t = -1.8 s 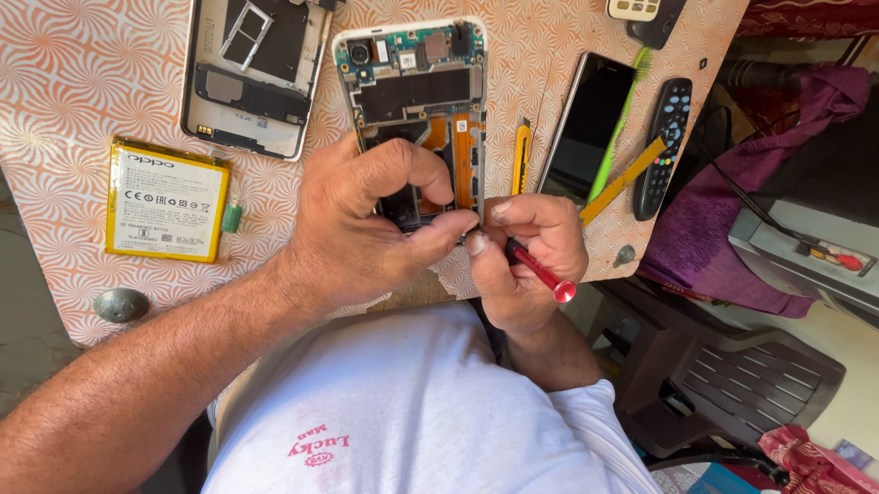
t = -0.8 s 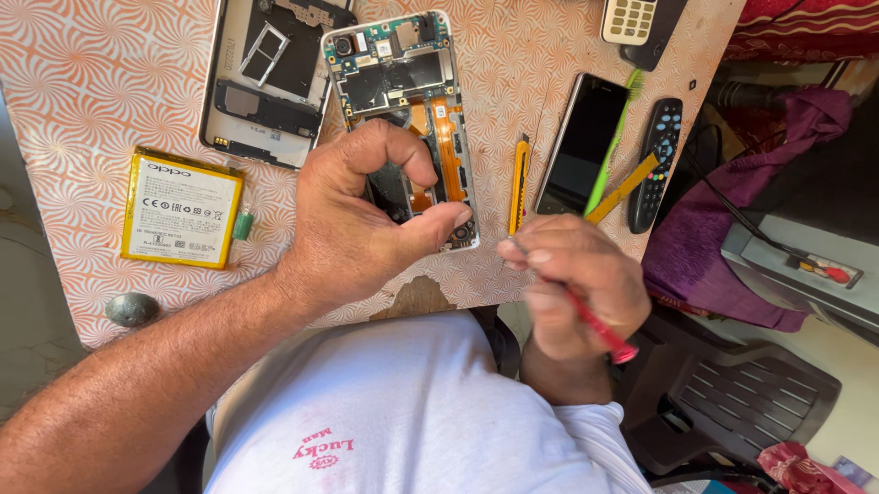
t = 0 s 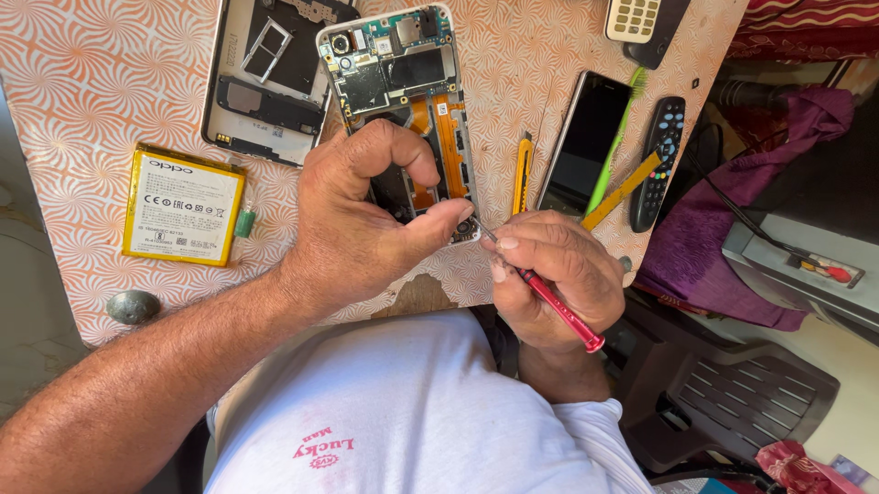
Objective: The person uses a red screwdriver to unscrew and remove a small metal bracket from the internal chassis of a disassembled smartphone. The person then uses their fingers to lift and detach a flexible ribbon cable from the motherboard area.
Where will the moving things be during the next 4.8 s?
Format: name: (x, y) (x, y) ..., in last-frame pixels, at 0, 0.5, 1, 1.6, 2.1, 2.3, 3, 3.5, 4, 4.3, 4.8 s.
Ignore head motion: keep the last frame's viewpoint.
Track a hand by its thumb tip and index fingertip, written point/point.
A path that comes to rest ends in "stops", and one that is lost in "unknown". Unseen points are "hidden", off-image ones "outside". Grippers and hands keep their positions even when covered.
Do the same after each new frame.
opened smartphone chassis: (401, 121) (398, 120) (402, 123) (403, 123) (397, 122) (398, 122) (414, 131) (420, 132) (473, 134) stops
red screwdriver: (541, 290) (537, 286) (598, 258) (552, 221) (533, 226) (527, 231) (549, 234) (554, 228) (590, 233) (587, 233) (581, 230)
left hand: (462, 206)/(418, 185) (461, 207)/(420, 183) (460, 205)/(418, 176) (462, 208)/(420, 187) (456, 197)/(420, 186) (457, 197)/(422, 186) (464, 211)/(424, 182) (438, 189)/(432, 185) (442, 213)/(481, 142) (449, 219)/(482, 145) (457, 221)/(483, 153)
right hand: (492, 260)/(508, 246) (493, 251)/(510, 241) (571, 248)/(566, 207) (491, 217)/(516, 188) (480, 212)/(503, 181) (478, 210)/(498, 183) (501, 229)/(520, 206) (500, 228)/(527, 198) (532, 229)/(561, 207) (532, 230)/(564, 203) (529, 223)/(557, 202)

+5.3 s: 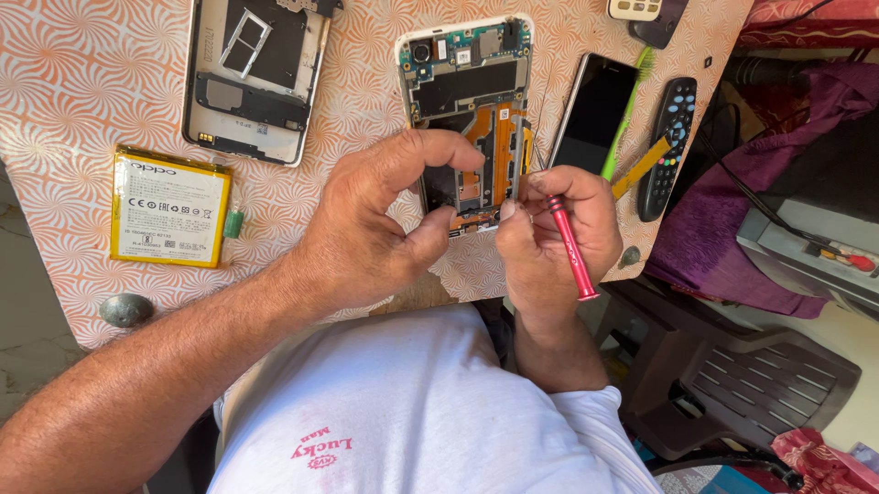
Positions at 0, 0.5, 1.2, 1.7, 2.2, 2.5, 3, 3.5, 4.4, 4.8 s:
opened smartphone chassis: (467, 130) (478, 142) (528, 145) (527, 140) (522, 132) (518, 128) (484, 127) (480, 129) (444, 127) (437, 124)
red screwdriver: (563, 228) (576, 245) (585, 269) (583, 258) (580, 255) (581, 249) (567, 240) (559, 232) (545, 244) (544, 249)
left hand: (446, 216)/(473, 160) (436, 216)/(473, 177) (445, 211)/(411, 193) (445, 208)/(415, 190) (442, 193)/(432, 202) (443, 190)/(436, 200) (454, 210)/(464, 193) (453, 210)/(460, 189) (462, 213)/(467, 200) (460, 211)/(460, 194)
right hand: (512, 202)/(542, 178) (523, 224)/(559, 201) (536, 239)/(583, 226) (536, 234)/(581, 223) (533, 228)/(578, 216) (534, 224)/(576, 212) (518, 220)/(557, 205) (516, 215)/(546, 198) (496, 221)/(533, 206) (503, 234)/(533, 211)

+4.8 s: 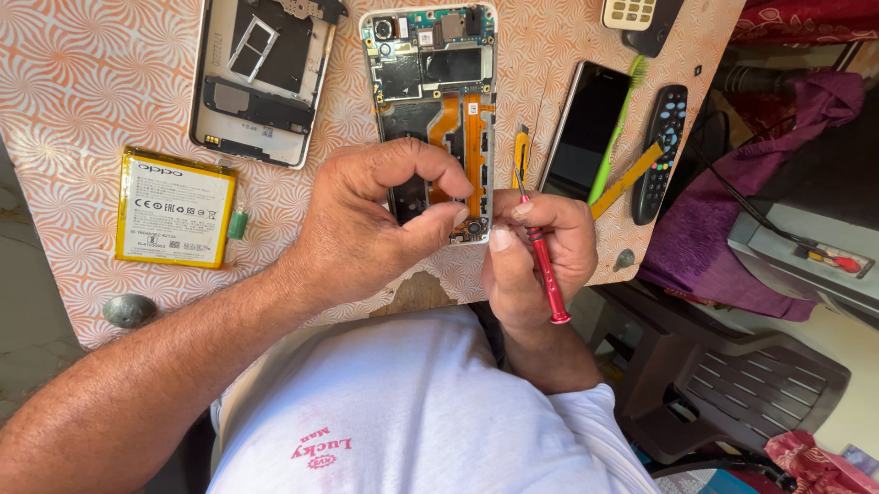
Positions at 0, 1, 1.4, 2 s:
opened smartphone chassis: (434, 126) (426, 121) (415, 118) (401, 112)
red screwdriver: (540, 248) (528, 252) (525, 253) (518, 285)
left hand: (457, 211)/(457, 194) (462, 208)/(440, 195) (455, 203)/(432, 189) (448, 197)/(423, 182)
right hand: (500, 234)/(529, 211) (481, 228)/(516, 214) (488, 233)/(517, 210) (498, 268)/(522, 251)

